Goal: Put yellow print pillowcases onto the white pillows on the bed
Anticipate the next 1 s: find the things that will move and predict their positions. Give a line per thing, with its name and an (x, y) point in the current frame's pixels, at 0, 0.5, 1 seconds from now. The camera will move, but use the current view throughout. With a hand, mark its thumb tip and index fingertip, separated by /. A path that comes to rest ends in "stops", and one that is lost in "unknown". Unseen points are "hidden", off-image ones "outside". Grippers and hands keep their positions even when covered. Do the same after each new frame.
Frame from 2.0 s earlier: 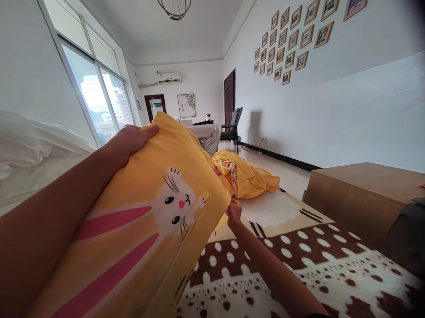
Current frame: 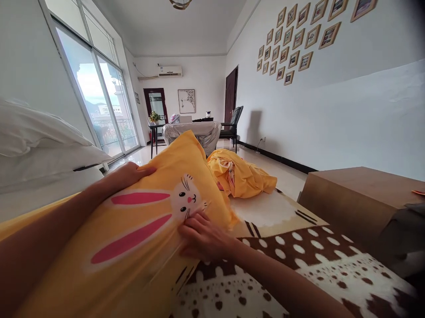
left hand: (157, 170)/(141, 183) (148, 168)/(132, 178) (206, 223)/(203, 230)
right hand: (181, 253)/(180, 235) (202, 259)/(206, 244) (209, 235)/(207, 239)

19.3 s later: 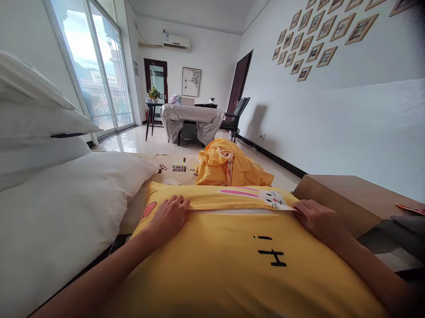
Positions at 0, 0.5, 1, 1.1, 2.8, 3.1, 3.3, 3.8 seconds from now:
pillow in yellow bunny-print pillowcase: (232, 247) (234, 249) (245, 252) (253, 239) (247, 249) (234, 238) (231, 238) (218, 225)
left hand: (182, 210)/(187, 211) (162, 179)/(167, 181) (171, 193)/(179, 190) (167, 171)/(175, 166) (196, 208)/(180, 214) (188, 207)/(177, 209) (179, 207)/(169, 208) (168, 205)/(163, 209)
right hand: (294, 209)/(294, 211) (317, 195)/(309, 194) (346, 206)/(330, 207) (374, 185)/(355, 184) unknown

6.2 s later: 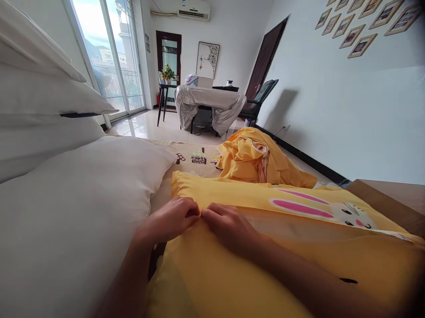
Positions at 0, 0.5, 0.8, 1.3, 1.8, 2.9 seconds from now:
pillow in yellow bunny-print pillowcase: (279, 247) (280, 249) (280, 248) (280, 249) (281, 248) (300, 275)
left hand: (198, 216)/(195, 225) (196, 216)/(193, 222) (194, 217)/(193, 223) (210, 211)/(205, 221) (210, 207)/(206, 216) (211, 192)/(208, 202)
right hand: (209, 217)/(203, 222) (208, 221)/(204, 222) (220, 216)/(219, 223) (216, 217)/(216, 222) (214, 220)/(214, 223) (249, 214)/(254, 221)

